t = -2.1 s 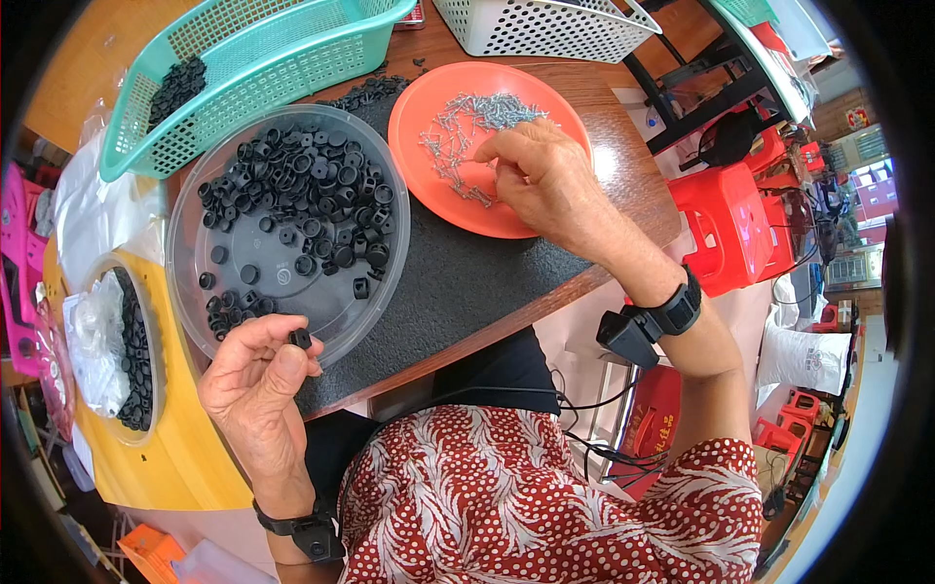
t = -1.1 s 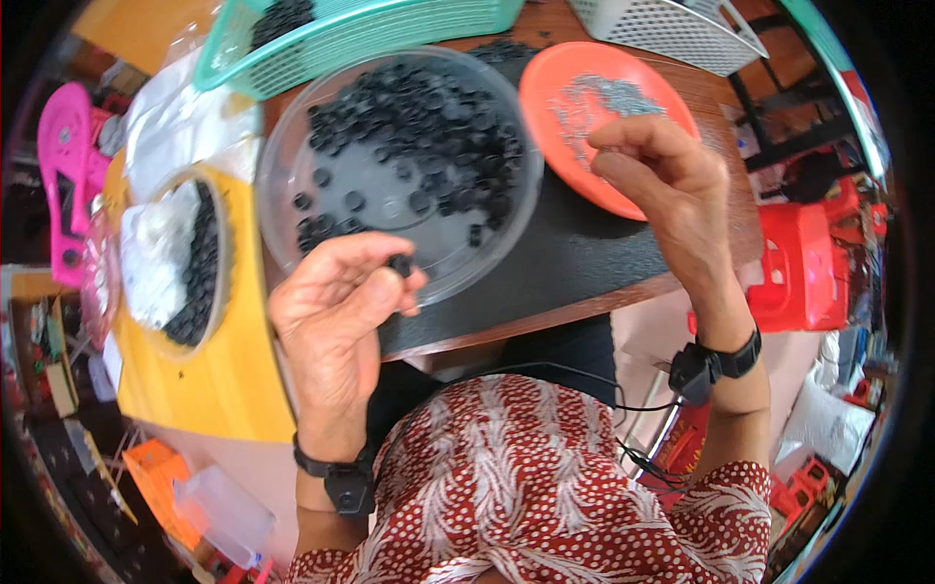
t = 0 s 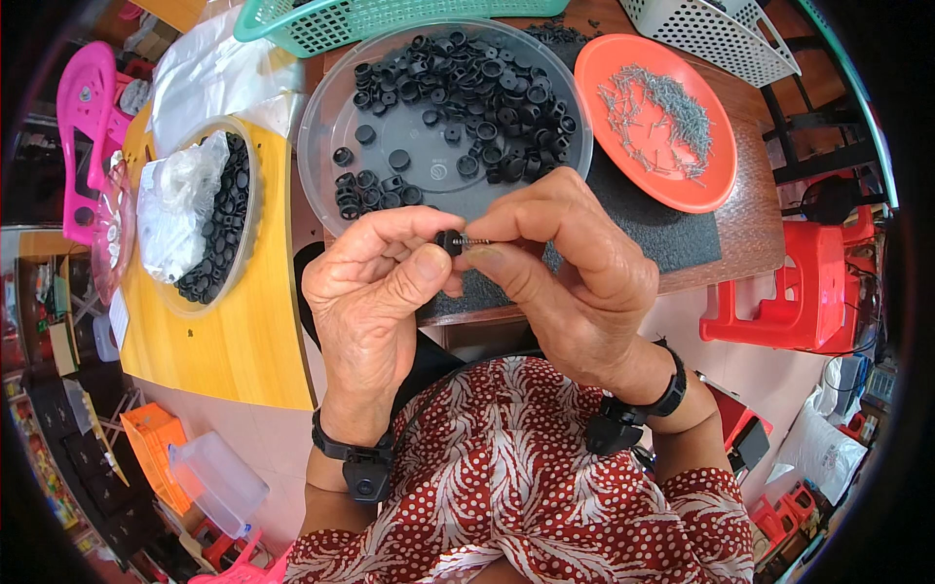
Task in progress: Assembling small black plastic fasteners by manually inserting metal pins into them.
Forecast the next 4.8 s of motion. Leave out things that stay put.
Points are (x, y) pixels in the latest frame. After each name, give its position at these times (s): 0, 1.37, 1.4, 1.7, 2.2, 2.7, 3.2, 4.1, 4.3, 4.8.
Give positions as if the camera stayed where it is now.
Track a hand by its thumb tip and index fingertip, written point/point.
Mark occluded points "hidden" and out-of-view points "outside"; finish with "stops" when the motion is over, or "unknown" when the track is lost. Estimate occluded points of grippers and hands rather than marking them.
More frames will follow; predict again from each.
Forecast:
small black plastic plunger cap: (449, 242) (413, 243) (411, 245) (405, 240) (428, 229) (419, 232) (423, 236) (437, 247) stops
small metal spring pin: (472, 241) (427, 239) (426, 241) (420, 234) (445, 225) (434, 225) (439, 233) (456, 245) (463, 244) (463, 241)
round black plastic fastener housing: (467, 166) (467, 166) (467, 166) (463, 174) (457, 224) (451, 232) (467, 225) (475, 236) (477, 233) (466, 239)
left hand: (440, 254)/(441, 217) (398, 249)/(397, 224) (397, 249)/(396, 224) (396, 244)/(393, 219) (431, 244)/(417, 209) (413, 242)/(407, 209) (414, 247)/(417, 211) (439, 262)/(420, 226) (446, 257)/(418, 223) (449, 260)/(421, 228)
right hand: (489, 255)/(494, 235) (512, 165)/(489, 142) (508, 163)/(485, 140) (494, 180)/(490, 171) (480, 242)/(465, 209) (462, 255)/(454, 212) (480, 253)/(473, 200) (496, 247)/(476, 203) (494, 247)/(477, 204) (485, 257)/(471, 209)

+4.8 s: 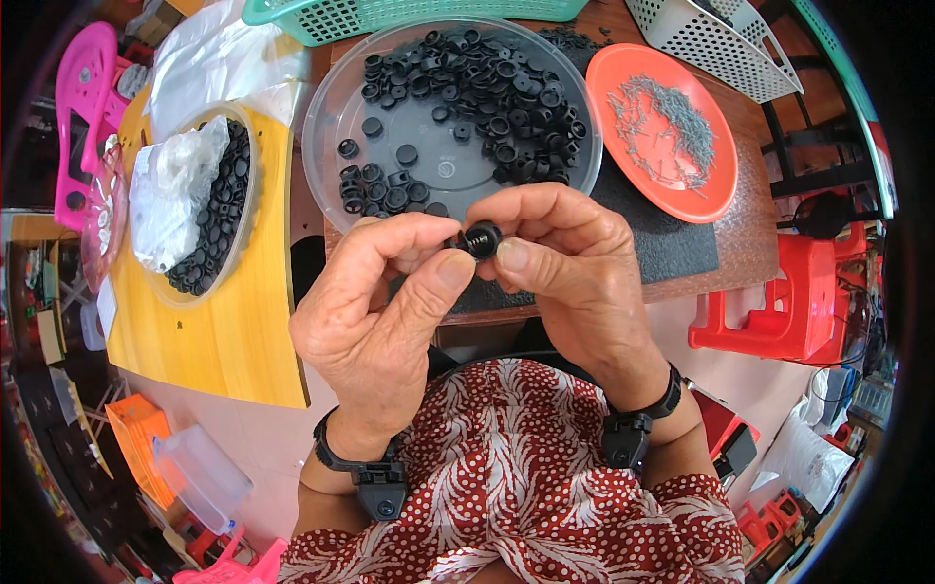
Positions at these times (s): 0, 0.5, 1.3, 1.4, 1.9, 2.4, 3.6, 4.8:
small black plastic plunger cap: (459, 244) (463, 242) (466, 247) (466, 248) (462, 248) (461, 246) (473, 248) (473, 266)
round black plastic fastener housing: (482, 238) (480, 236) (477, 240) (478, 241) (474, 239) (470, 238) (479, 244) (479, 265)
left hand: (463, 258)/(435, 224) (465, 251)/(443, 229) (479, 265)/(450, 227) (477, 265)/(448, 229) (474, 268)/(441, 217) (471, 262)/(440, 215) (495, 273)/(467, 214) (502, 289)/(455, 247)
right hand: (498, 257)/(485, 208) (496, 253)/(485, 208) (500, 239)/(489, 214) (500, 239)/(489, 215) (500, 232)/(488, 213) (496, 237)/(484, 218) (503, 240)/(495, 222) (500, 256)/(500, 251)

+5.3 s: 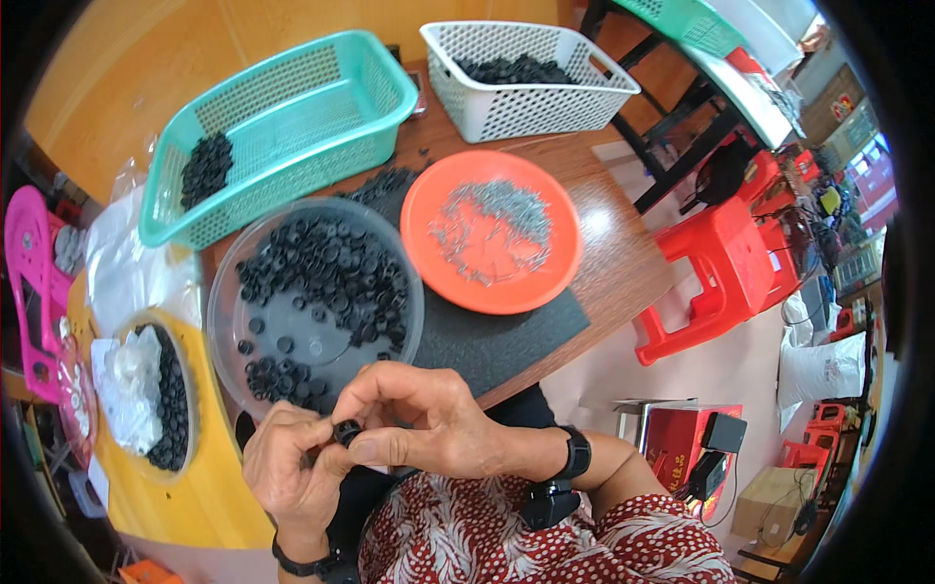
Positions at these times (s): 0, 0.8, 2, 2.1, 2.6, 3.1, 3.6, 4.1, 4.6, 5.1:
small black plastic plunger cap: hidden hidden (321, 371) (321, 378) (326, 391) (322, 402) (334, 404) (333, 405) (335, 407) (351, 422)
small metal spring pin: hidden hidden hidden hidden hidden (340, 399) (343, 403) (341, 406) (343, 408) (312, 407)
left hand: (374, 450)/(323, 427) (294, 367)/(279, 344) (334, 380)/(315, 354) (329, 387)/(305, 358) (325, 405)/(313, 367) (319, 416)/(313, 381) (343, 417)/(324, 385) (338, 417)/(323, 387) (341, 418)/(327, 388) (357, 432)/(343, 410)
right hand: (358, 449)/(340, 415) (556, 53)/(560, 53) (507, 264)/(499, 260) (506, 267)/(499, 264) (496, 264)/(493, 258) (362, 400)/(349, 374) (367, 400)/(359, 380) (358, 405)/(355, 386) (354, 407)/(349, 383) (365, 420)/(358, 402)

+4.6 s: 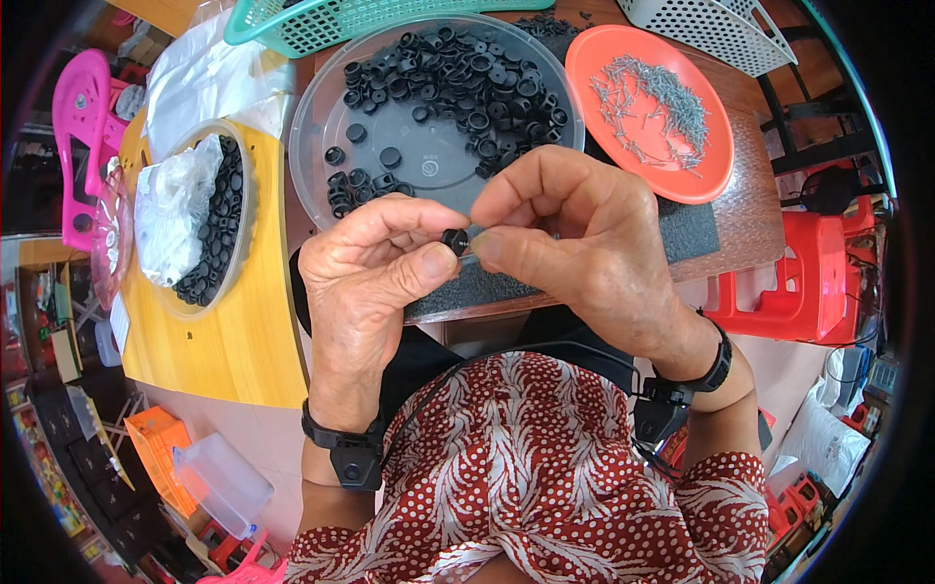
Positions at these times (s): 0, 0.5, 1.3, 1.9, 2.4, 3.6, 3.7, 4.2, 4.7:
small black plastic plunger cap: (454, 241) (466, 267) (348, 233) (388, 215) (395, 228) (413, 242) (414, 243) (417, 238) (425, 238)
small metal spring pin: (467, 244) (422, 235) (359, 225) (402, 207) (411, 221) (432, 233) (435, 233) (433, 228) hidden
round black plastic fastener housing: (390, 156) (390, 156) (395, 160) (413, 204) (423, 215) (442, 228) stops
left hand: (459, 257)/(448, 215) (470, 283)/(459, 250) (339, 240)/(337, 218) (380, 229)/(373, 197) (390, 242)/(381, 210) (419, 252)/(393, 223) (422, 254)/(395, 226) (429, 249)/(399, 227) (441, 253)/(412, 224)
right hand: (487, 245)/(485, 213) (488, 268)/(486, 242) (421, 159)/(409, 155) (433, 230)/(420, 188) (438, 237)/(423, 198) (463, 243)/(449, 197) (465, 246)/(449, 197) (462, 242)/(444, 198) (467, 227)/(444, 198)

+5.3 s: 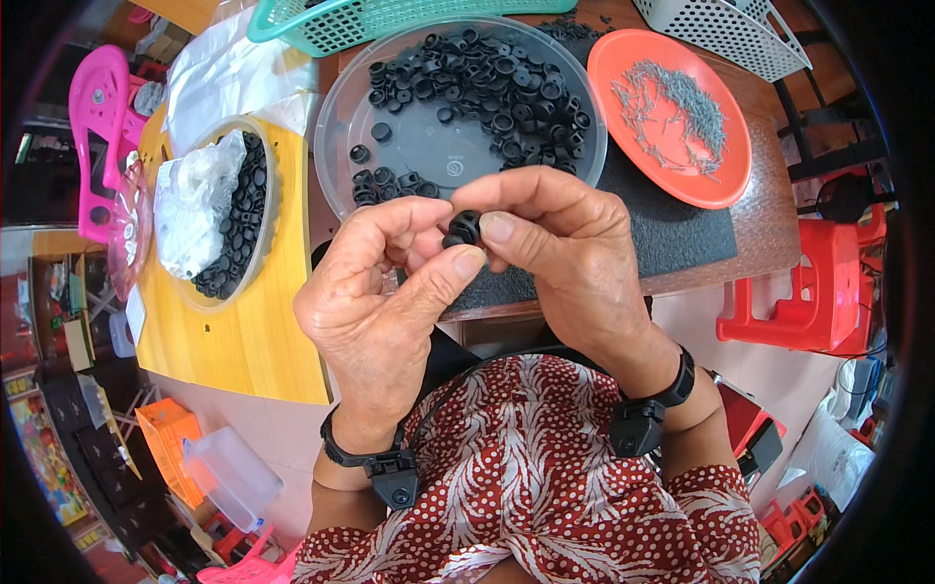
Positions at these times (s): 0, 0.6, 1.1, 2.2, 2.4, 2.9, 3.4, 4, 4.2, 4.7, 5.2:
small black plastic plunger cap: (456, 238) (461, 234) (465, 231) (468, 242) (469, 243) (478, 238) (478, 230) (482, 236) (491, 238) hidden hidden
round black plastic fastener housing: (467, 228) (473, 226) (471, 226) (474, 239) (475, 241) (484, 237) (484, 231) (486, 235) (497, 237) hidden hidden
left hand: (470, 248)/(439, 214) (476, 257)/(453, 213) (474, 256)/(458, 209) (489, 273)/(462, 227) (491, 272)/(458, 232) (510, 278)/(470, 224) (508, 261)/(471, 215) (510, 255)/(453, 237) (515, 254)/(456, 242) (458, 250)/(432, 200) (415, 226)/(392, 197)
right hand: (489, 221)/(468, 196) (498, 223)/(484, 199) (495, 225)/(485, 207) (498, 241)/(486, 224) (496, 243)/(486, 225) (506, 233)/(497, 224) (501, 229)/(497, 220) (506, 238)/(505, 229) (492, 263)/(502, 223) (674, 64)/(668, 61) outside

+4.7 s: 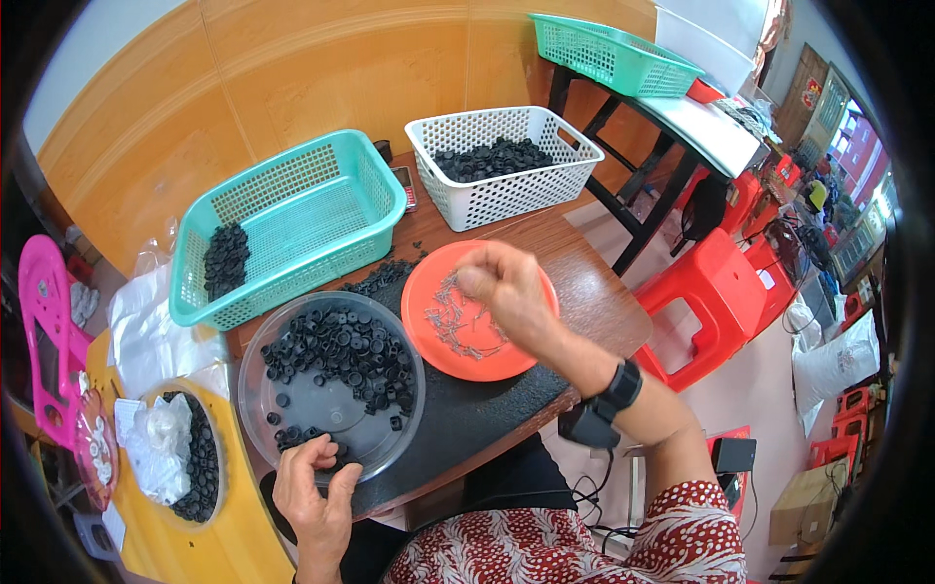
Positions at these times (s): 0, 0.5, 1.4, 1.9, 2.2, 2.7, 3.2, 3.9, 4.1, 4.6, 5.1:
small black plastic plunger cap: hidden hidden hidden hidden hidden hidden (337, 414) (355, 448) (355, 452) (357, 453) (354, 460)
left hand: (354, 471)/(325, 445) (322, 462)/(301, 446) (321, 448)/(315, 425) (270, 379)/(268, 364) (268, 373)/(273, 363) (302, 407)/(298, 386) (341, 423)/(335, 410) (353, 457)/(344, 434) (354, 458)/(345, 435) (357, 461)/(348, 441) (358, 466)/(342, 447)
right hand: (462, 276)/(460, 273) (509, 136)/(511, 118) (486, 321)/(476, 310) (485, 350)/(476, 344) (487, 358)/(478, 352) (487, 365)/(478, 360) (462, 395)/(450, 387) (373, 443)/(364, 438) (375, 444)/(366, 439) (375, 448)/(377, 434) (423, 414)/(419, 402)

